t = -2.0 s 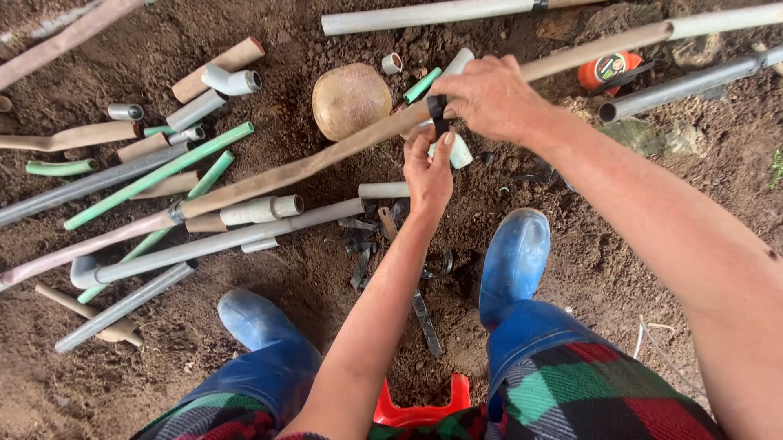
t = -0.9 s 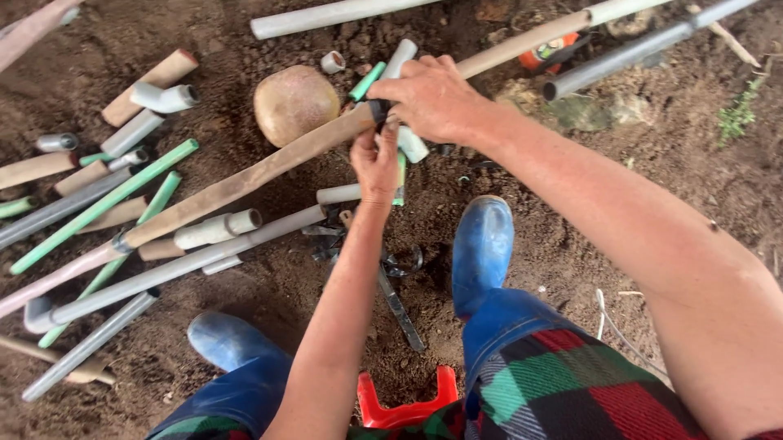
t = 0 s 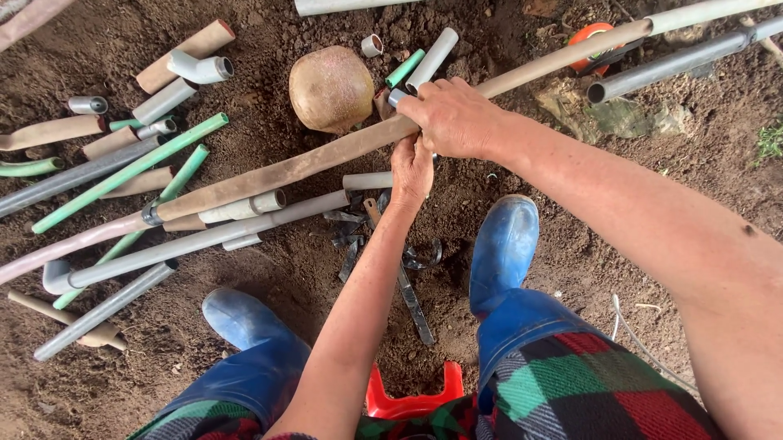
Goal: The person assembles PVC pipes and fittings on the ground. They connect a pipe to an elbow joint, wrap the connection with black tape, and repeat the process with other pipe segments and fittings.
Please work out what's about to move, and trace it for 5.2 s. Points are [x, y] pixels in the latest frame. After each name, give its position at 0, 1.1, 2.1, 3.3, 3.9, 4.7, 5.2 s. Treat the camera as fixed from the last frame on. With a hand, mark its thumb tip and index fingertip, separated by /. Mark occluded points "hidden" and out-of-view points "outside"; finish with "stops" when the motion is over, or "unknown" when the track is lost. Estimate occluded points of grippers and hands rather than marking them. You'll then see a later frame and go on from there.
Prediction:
long tan and pink taped pipe: [281, 174] [280, 167] [284, 165] [288, 170] [285, 169] [296, 160] [296, 160]
black tape roll: hidden hidden [412, 151] [426, 155] [425, 161] [458, 162] [481, 154]
left hand: [425, 133]/[432, 147] [464, 175]/[465, 188] [399, 130]/[413, 115] [419, 134]/[440, 120] [423, 136]/[433, 122] [454, 152]/[448, 133] [463, 132]/[463, 143]
right hand: [423, 140]/[409, 128] [418, 104]/[419, 116] [458, 111]/[419, 86] [462, 116]/[447, 114] [432, 110]/[422, 95] [450, 191]/[450, 152] [475, 173]/[472, 136]

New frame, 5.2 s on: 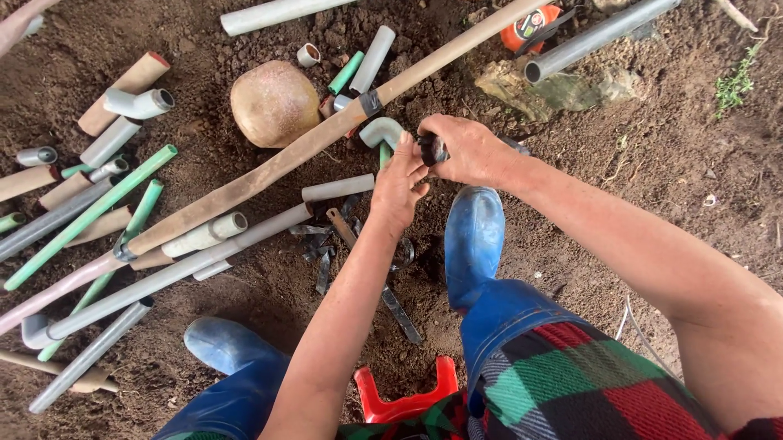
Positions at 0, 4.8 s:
long tan and pink taped pipe: [248, 185] [381, 130]
black tape roll: [432, 149] [464, 132]
left hand: [407, 131]/[415, 140] outside

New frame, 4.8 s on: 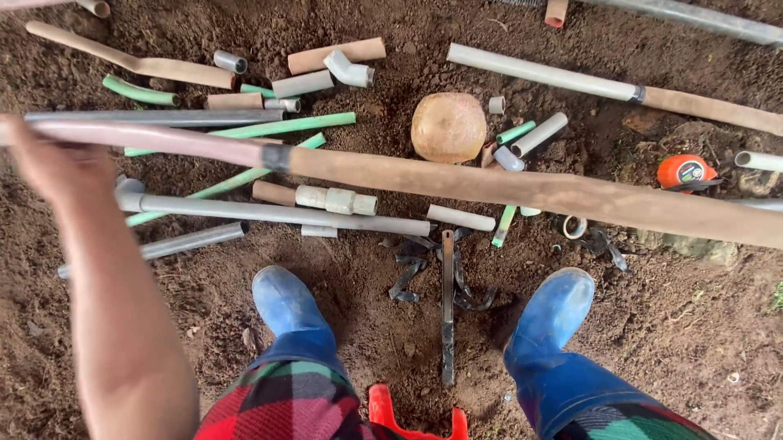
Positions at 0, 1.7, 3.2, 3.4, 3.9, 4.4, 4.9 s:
long tan and pink taped pipe: [489, 186] [315, 180] [423, 219] [435, 226] [413, 224] [398, 235] [387, 262]
long white PVC pipe with coupling: [761, 161] [761, 161] outside outside [769, 241] [766, 236] [760, 233]
left hand: [16, 124]/[37, 107] [101, 140]/[103, 145] [574, 208]/[557, 187] [594, 210]/[563, 196] [586, 233]/[556, 226] [576, 237]/[555, 235] [575, 236]/[550, 238]

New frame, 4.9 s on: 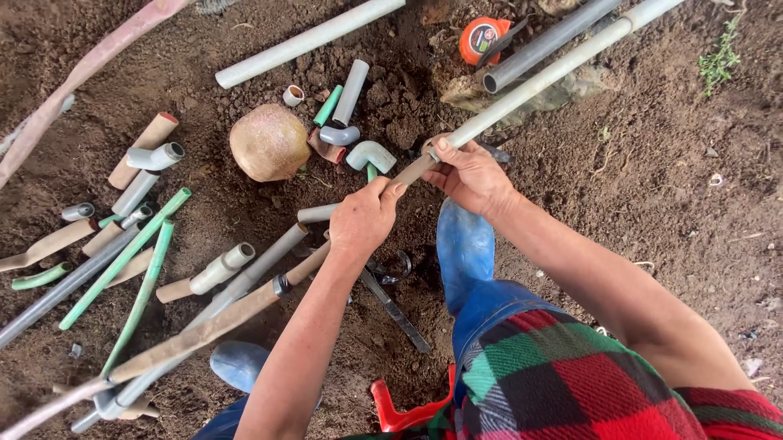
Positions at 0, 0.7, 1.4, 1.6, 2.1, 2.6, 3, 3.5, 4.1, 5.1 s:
long tan and pink taped pipe: [220, 321] [222, 323] [236, 326] [232, 326] [208, 329] [214, 327] [175, 366] [172, 328] [156, 320] [147, 318]
long white PVC pipe with coupling: [565, 65] [560, 77] [590, 76] [585, 75] [581, 77] [576, 83] [565, 96] [509, 61] [483, 65] [476, 75]
left hand: [398, 183]/[395, 191] [411, 193]/[394, 211] [412, 213]/[395, 228] [413, 200]/[411, 225] [406, 192]/[382, 205] [419, 201]/[394, 209] [423, 199]/[403, 227] [355, 176]/[350, 170] [368, 187]/[345, 166] [198, 270]/[177, 230]
right hand: [439, 141]/[435, 142] [513, 74]/[512, 100] [585, 48]/[576, 68] [577, 45]/[572, 77] [565, 47]/[566, 68] [553, 59]/[561, 80] [551, 70]/[560, 91] [487, 28]/[488, 44] [418, 91]/[418, 110] [381, 158]/[373, 130]

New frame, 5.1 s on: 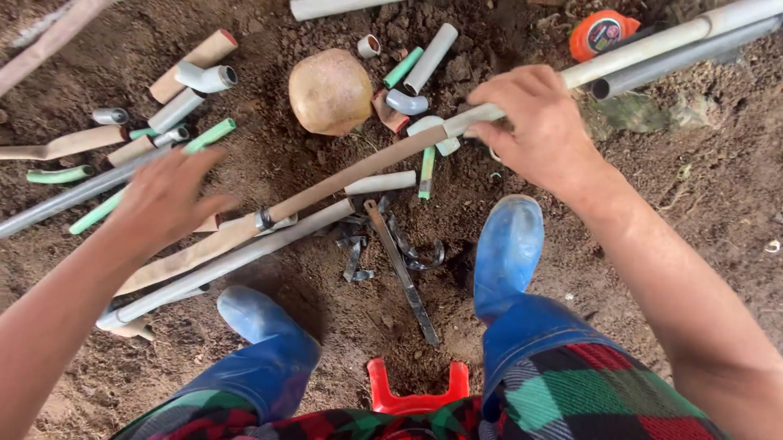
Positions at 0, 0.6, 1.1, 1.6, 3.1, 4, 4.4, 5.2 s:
long tan and pink taped pipe: [208, 248] [220, 246] [194, 224] [192, 203] stops
long white PVC pipe with coupling: [612, 64] [523, 90] [520, 95] [545, 72] [614, 52] stops
black tape roll: [497, 153] hidden hidden hidden [544, 118] [493, 162] stops
loose strip of black tape: hidden hidden hidden hidden hidden hidden [529, 154] [628, 98]
left hand: [237, 204]/[221, 156] [149, 293]/[144, 264] [66, 287]/[79, 260] [67, 251]/[47, 206] [516, 157]/[501, 121] [475, 171]/[473, 154] [521, 179]/[520, 142] [498, 224]/[493, 218]
right hand: [467, 132]/[471, 98] [428, 138]/[410, 132] [429, 133]/[414, 128] [423, 114]/[406, 116] [557, 132]/[546, 131] [532, 151]/[522, 149] [537, 137]/[531, 142] [721, 75]/[729, 72]

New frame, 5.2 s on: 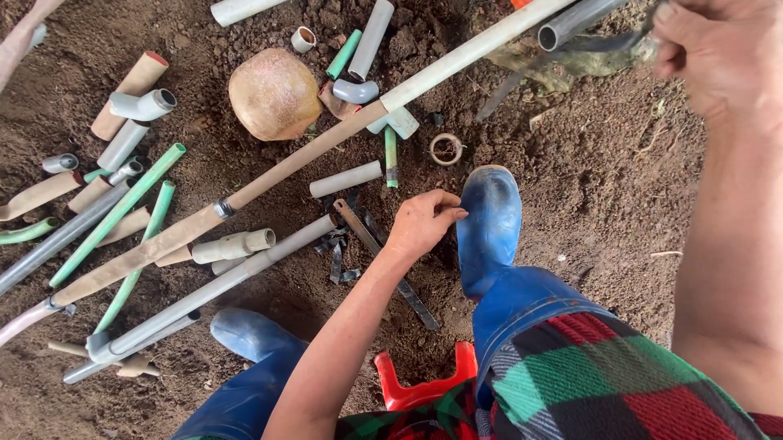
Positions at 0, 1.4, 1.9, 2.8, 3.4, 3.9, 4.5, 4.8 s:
long white PVC pipe with coupling: [508, 28] [508, 28] [508, 28] [508, 28] [508, 28] [527, 19] stops
black tape roll: [445, 149] [419, 163] [427, 172] [410, 163] [420, 172] [405, 140] [402, 131] hidden
loose strip of black tape: [563, 59] [537, 91] stops
left hand: [464, 209]/[460, 203] [442, 184]/[418, 132] [456, 178]/[435, 132] [425, 160]/[426, 162] [418, 158]/[422, 157] [394, 115]/[398, 122] [406, 108]/[402, 106] [395, 109]/[391, 100]
right hand: [659, 15]/[666, 10] [497, 140]/[487, 90] [427, 158]/[424, 156] [404, 153]/[405, 154] [395, 71]/[390, 76] [394, 117]/[388, 99] [385, 112]/[382, 87] [376, 95]/[378, 102]

